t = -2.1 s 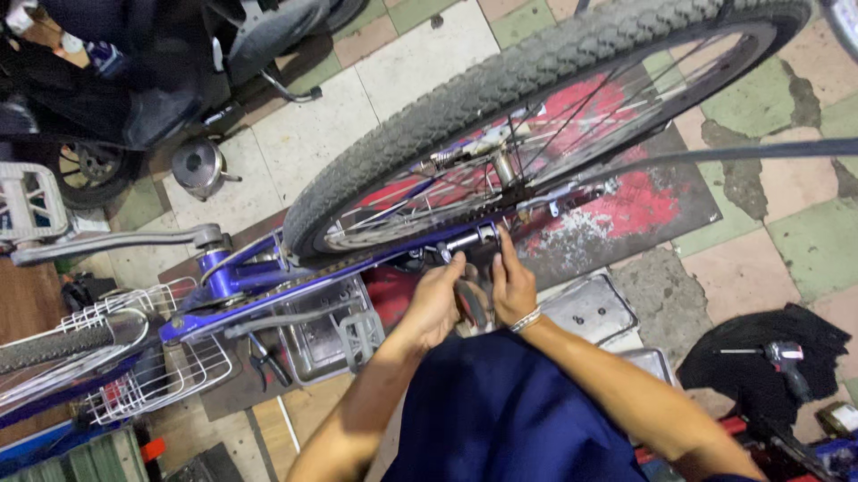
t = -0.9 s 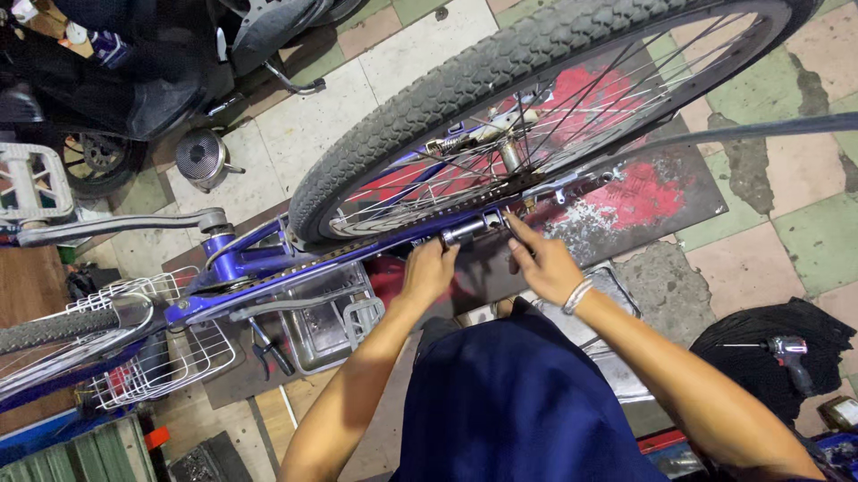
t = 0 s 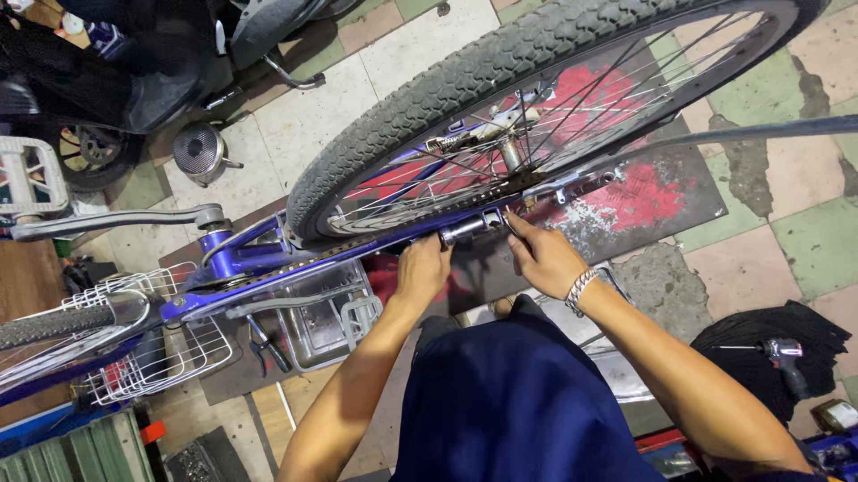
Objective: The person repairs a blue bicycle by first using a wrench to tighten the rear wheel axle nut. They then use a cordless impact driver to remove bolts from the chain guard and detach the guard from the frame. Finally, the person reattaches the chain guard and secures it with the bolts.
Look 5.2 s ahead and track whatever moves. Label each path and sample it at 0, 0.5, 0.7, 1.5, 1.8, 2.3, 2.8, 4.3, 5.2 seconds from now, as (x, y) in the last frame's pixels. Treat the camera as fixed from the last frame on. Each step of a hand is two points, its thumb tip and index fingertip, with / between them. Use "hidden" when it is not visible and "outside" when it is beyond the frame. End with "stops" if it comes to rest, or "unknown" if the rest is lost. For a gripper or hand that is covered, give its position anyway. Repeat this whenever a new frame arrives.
metal chain breaker tool with T-handle: (472, 229) (471, 236) (472, 236) (489, 233) (492, 238) (491, 241) (491, 240) (483, 249) (491, 235)
left hand: (457, 244)/(447, 250) (466, 262)/(462, 247) (452, 265)/(446, 247) (481, 231)/(477, 227) (479, 222)/(483, 230) (478, 226)/(483, 236) (477, 225)/(480, 231) (466, 241)/(468, 239) (492, 241)/(483, 228)
right hand: (513, 243)/(508, 212) (501, 245)/(507, 209) (510, 248)/(514, 217) (510, 219)/(502, 218) (507, 219)/(502, 220) (508, 219)/(501, 218) (506, 219)/(499, 218) (509, 218)/(508, 221) (520, 214)/(513, 219)

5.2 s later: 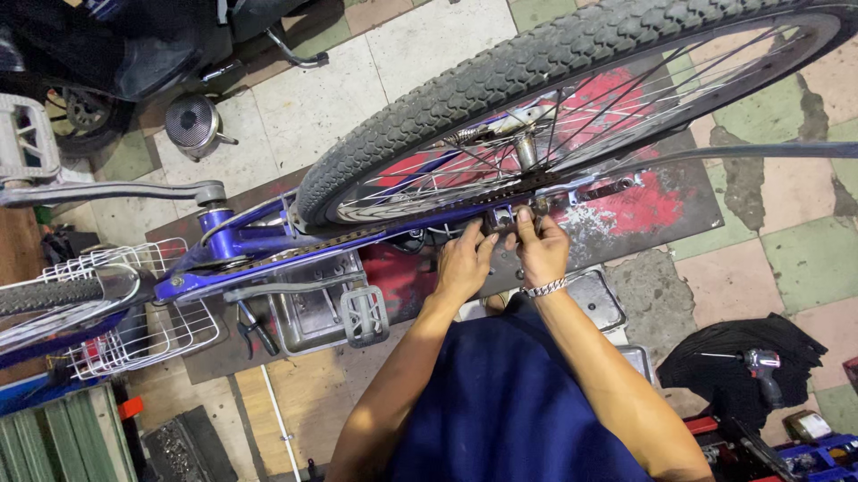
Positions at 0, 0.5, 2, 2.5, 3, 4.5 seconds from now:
metal chain breaker tool with T-handle: (493, 230) (494, 231) (489, 286) (505, 286) (505, 280) (455, 364)
short piece of bicycle chain: hidden hidden (545, 252) (548, 264) (533, 285) hidden
left hand: (494, 237)/(485, 223) (496, 240)/(488, 232) (492, 296)/(485, 294) (514, 300)/(515, 304) (504, 297)/(496, 290) (436, 329)/(452, 330)
right hand: (524, 212)/(516, 216) (527, 212)/(519, 217) (556, 248)/(551, 251) (536, 263)/(530, 256) (512, 274)/(513, 248) (452, 371)/(448, 355)

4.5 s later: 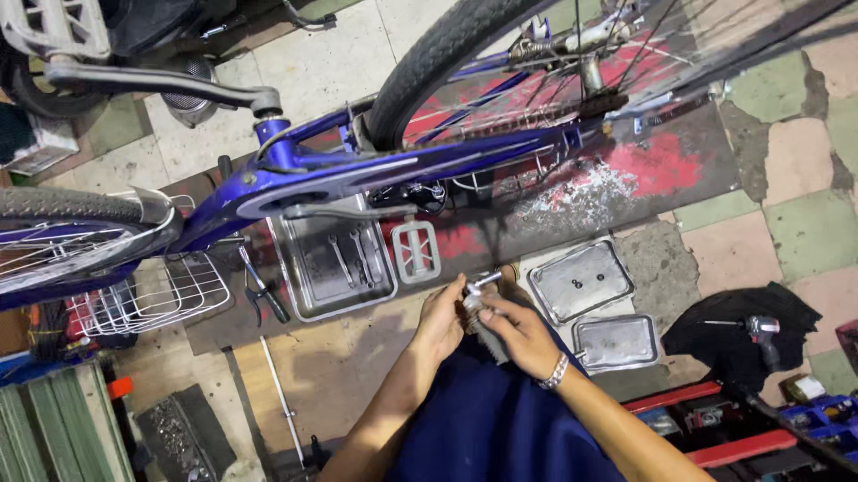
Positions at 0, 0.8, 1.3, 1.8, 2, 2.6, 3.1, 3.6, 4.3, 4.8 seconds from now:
metal chain breaker tool with T-handle: (483, 311) (384, 411) (359, 414) (338, 423) (335, 420) (328, 416) (330, 406) (323, 410) (333, 380) (324, 318)
short piece of bicycle chain: hidden (469, 303) (442, 313) (435, 317) (433, 316) (431, 314) (429, 313) (429, 316) (428, 306) (423, 308)
left hand: (460, 280)/(476, 281) (420, 317)/(421, 301) (425, 327)/(422, 312) (414, 329)/(416, 313) (410, 330)/(414, 312) (404, 329)/(411, 311) (401, 319)/(402, 309) (403, 322)/(403, 315) (412, 314)/(406, 299) (411, 306)/(404, 307)
right hand: (484, 313)/(477, 301) (466, 312)/(458, 304) (458, 314)/(448, 308) (452, 322)/(441, 315) (451, 321)/(441, 314) (448, 318)/(438, 312) (445, 316)/(438, 312) (441, 319)/(432, 312) (445, 316)/(439, 308) (413, 328)/(422, 301)

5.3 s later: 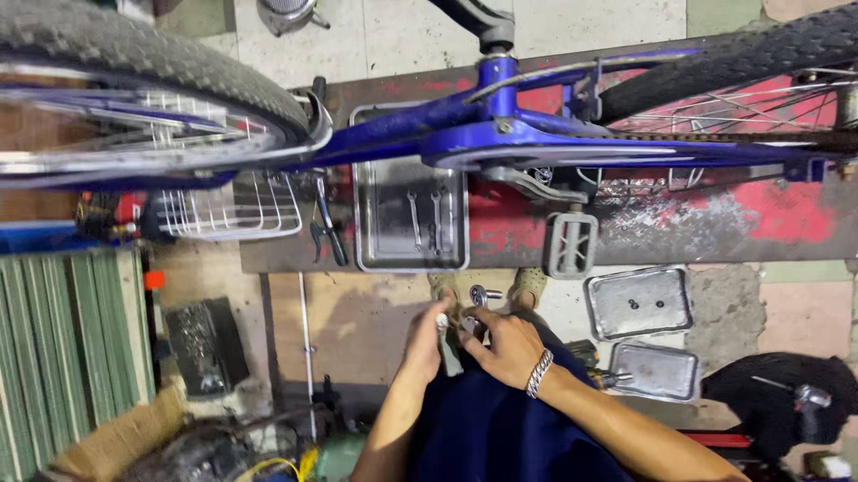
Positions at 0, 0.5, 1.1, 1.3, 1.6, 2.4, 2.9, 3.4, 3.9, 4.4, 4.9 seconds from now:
metal chain breaker tool with T-handle: (453, 335) (410, 289) (408, 249) (407, 237) stops
grey crank arm with pedal: (571, 244) (571, 244) (571, 244) (571, 244) (571, 244) (571, 244) (571, 244) (571, 244) (590, 241) (584, 236) (593, 237)
short piece of bicycle chain: (472, 325) (425, 296) (453, 351) (449, 359) (447, 345) (447, 335) (499, 352) (561, 296) hidden hidden hidden
left hand: (445, 301)/(456, 305) (424, 265)/(426, 273) (419, 235)/(411, 238) (418, 231)/(405, 231) (419, 219)/(410, 206) (449, 238)/(446, 244) (458, 268)/(456, 269) (511, 236)/(514, 230) (488, 186)/(480, 181) (493, 169)/(481, 174) (493, 168)/(489, 170)
right hand: (463, 338)/(466, 314) (418, 301)/(423, 291) (449, 352)/(447, 351) (442, 362)/(440, 359) (443, 347)/(442, 341) (448, 321)/(445, 321) (511, 341)/(507, 333) (580, 274)/(570, 266) (557, 211)/(549, 200) (551, 200)/(545, 195) (568, 198)/(563, 195)

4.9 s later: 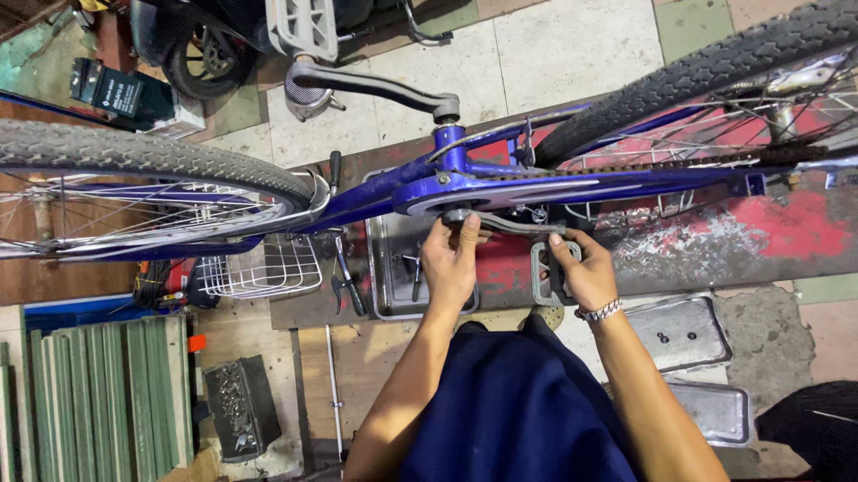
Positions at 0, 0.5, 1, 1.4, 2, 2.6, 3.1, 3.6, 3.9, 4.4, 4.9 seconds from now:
grey crank arm with pedal: (552, 272) (552, 276) (558, 284) (552, 310) stops
short piece of bicycle chain: hidden hidden (578, 288) (583, 292) (553, 403) (560, 426) (476, 403) (523, 463) (571, 463) outside hidden
left hand: (474, 218)/(474, 220) (462, 239)/(464, 233) (502, 268)/(503, 262) (516, 274)/(513, 266) (507, 377)/(504, 363) (554, 431)/(548, 410) (461, 414)/(461, 398) (491, 434)/(495, 413) (585, 481)/(591, 458) outside outside
right hand: (555, 239)/(552, 237) (559, 245)/(550, 243) (584, 258)/(564, 260) (597, 277)/(581, 275) (560, 404)/(551, 396) (570, 424)/(562, 413) (483, 398)/(483, 385) (514, 457)/(515, 444) (570, 464)/(567, 450) outside outside

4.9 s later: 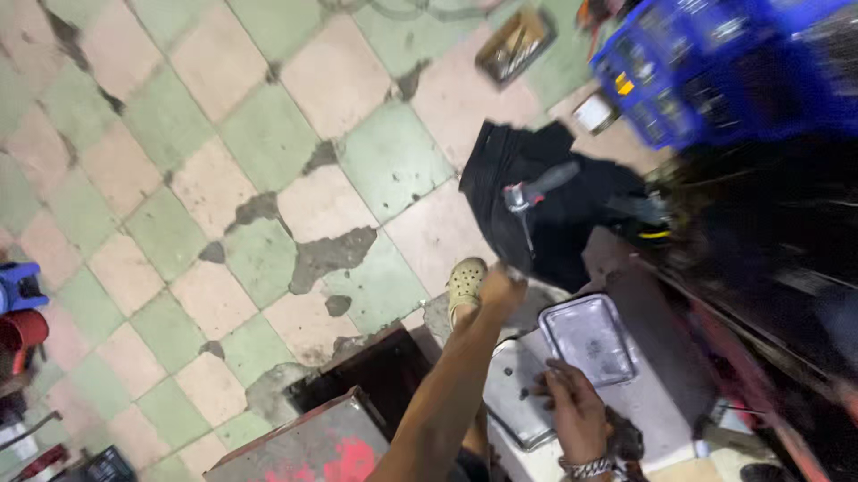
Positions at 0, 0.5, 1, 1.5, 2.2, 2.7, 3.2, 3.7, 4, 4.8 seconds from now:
grey and red cordless impact driver: (532, 190) (537, 207) (509, 279) outside outside outside outside outside outside outside
medium steel tray with washers: (517, 391) (517, 391) (517, 391) (517, 391) (508, 394) outside outside outside stops
left hand: (535, 262)/(507, 237) (549, 218)/(507, 206) (505, 270)/(490, 258) outside/(576, 474) (514, 427)/(507, 418) outside outside outside outside outside
right hand: (550, 377)/(546, 364) outside/(499, 481) outside/(579, 465) outside outside outside outside outside outside outside

